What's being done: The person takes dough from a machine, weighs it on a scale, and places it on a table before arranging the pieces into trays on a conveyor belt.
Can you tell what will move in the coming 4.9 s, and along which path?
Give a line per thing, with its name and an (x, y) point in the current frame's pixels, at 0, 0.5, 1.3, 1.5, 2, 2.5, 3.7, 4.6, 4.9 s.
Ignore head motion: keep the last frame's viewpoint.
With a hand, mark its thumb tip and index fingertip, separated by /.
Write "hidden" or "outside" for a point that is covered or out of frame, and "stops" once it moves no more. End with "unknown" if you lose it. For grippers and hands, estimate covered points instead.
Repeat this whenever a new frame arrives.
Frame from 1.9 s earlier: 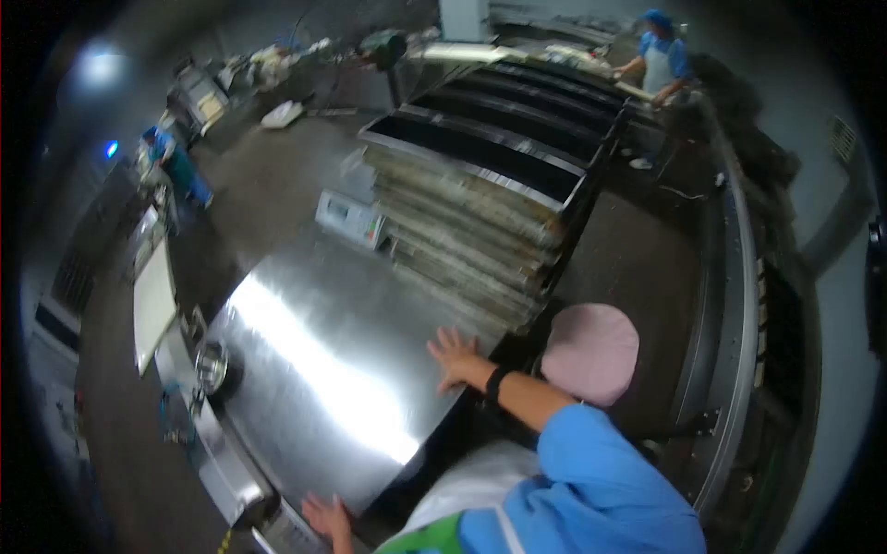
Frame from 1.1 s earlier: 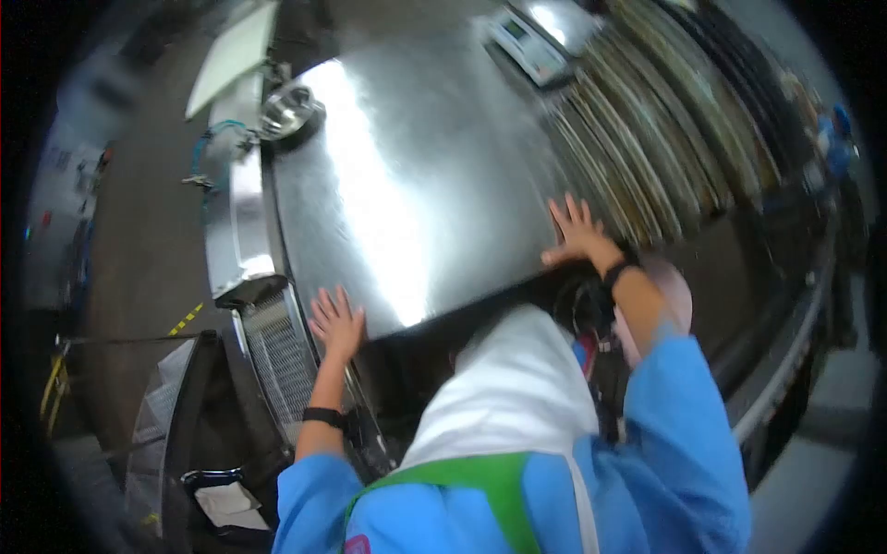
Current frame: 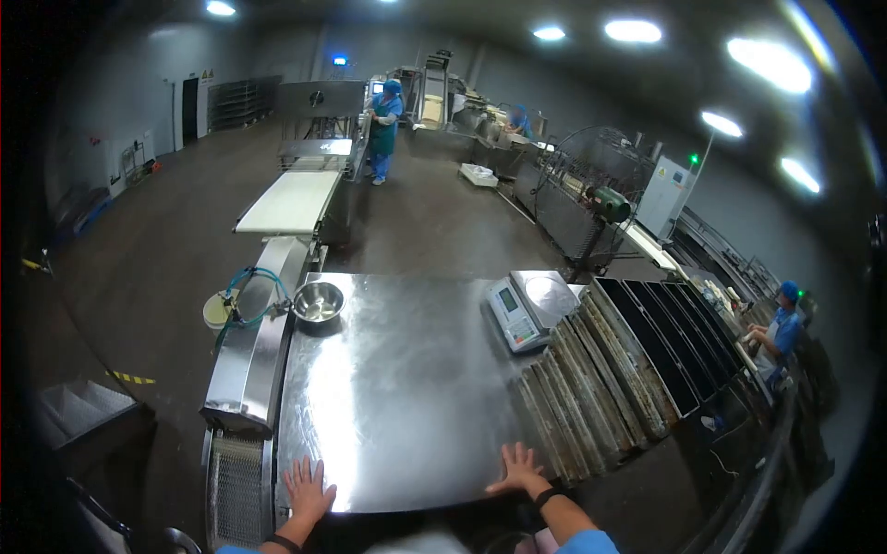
left hand: (335, 489)/(319, 465) (325, 482)/(315, 462) stops

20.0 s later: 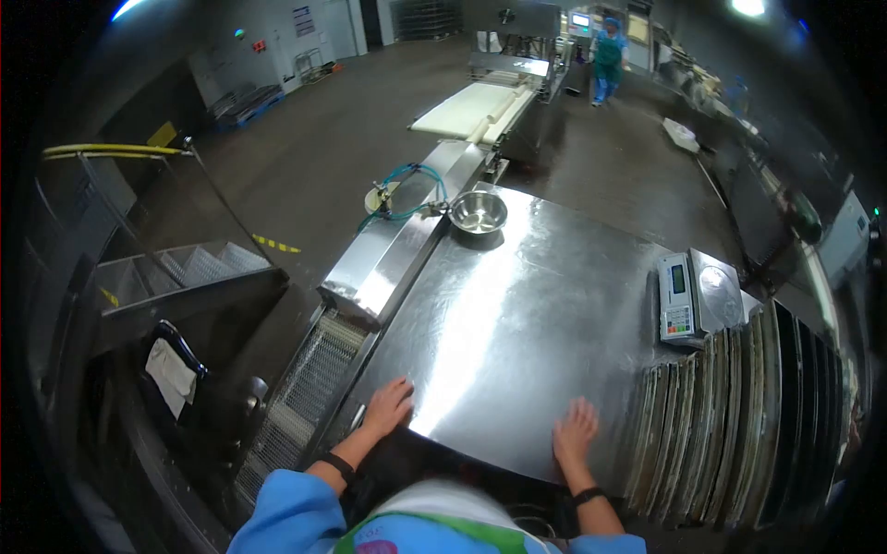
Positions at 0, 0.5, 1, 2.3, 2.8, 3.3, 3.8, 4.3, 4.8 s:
short folded dough piece: hidden hidden hidden (349, 333) (354, 362) (569, 284) (599, 256) stops
thick dough log: hidden hidden hidden hidden hidden hidden (334, 323) (314, 335) (340, 360)
left hand: (407, 401)/(406, 384) (327, 395)/(317, 376) (316, 369)/(302, 353) (330, 354)/(321, 341) (301, 353)/(310, 342) (332, 348)/(327, 340) (335, 345)/(318, 331) (321, 352)/(309, 342) (345, 411)/(338, 394)
right hand: (558, 423)/(576, 403) (479, 374)/(489, 344) (472, 391)/(478, 350) (460, 409)/(460, 361) (335, 350)/(330, 327) (539, 262)/(533, 251) (522, 296)/(523, 286) (408, 364)/(405, 348) (347, 347)/(349, 323)

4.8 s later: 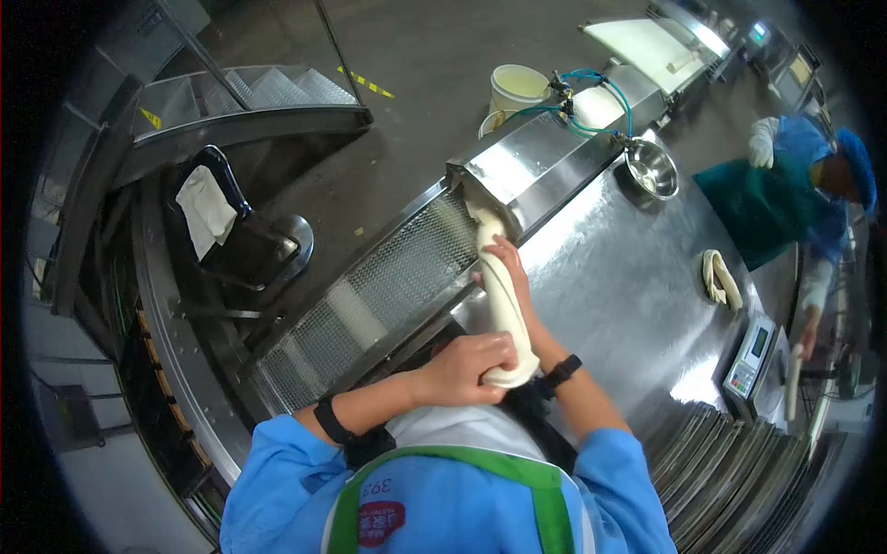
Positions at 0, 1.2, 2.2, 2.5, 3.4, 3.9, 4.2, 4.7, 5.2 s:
thick dough log: (504, 307) (727, 303) (719, 335) (719, 335) hidden hidden hidden hidden hidden
long dough log: hidden hidden (632, 234) (631, 231) (577, 300) (571, 256) (463, 336) (235, 477) outside
long dough log: hidden hidden (440, 233) (426, 245) (387, 304) (327, 404) (322, 536) outside outside
left hand: (496, 383)/(499, 363) (491, 328)/(493, 319) (429, 256)/(412, 229) (424, 264)/(418, 241) (396, 316)/(385, 306) (312, 401)/(323, 378) unknown
right hand: (488, 269)/(504, 242) (708, 345)/(716, 339) (629, 367)/(631, 359) (613, 313)/(629, 296) (595, 355)/(597, 335) (592, 328)/(605, 306) unknown

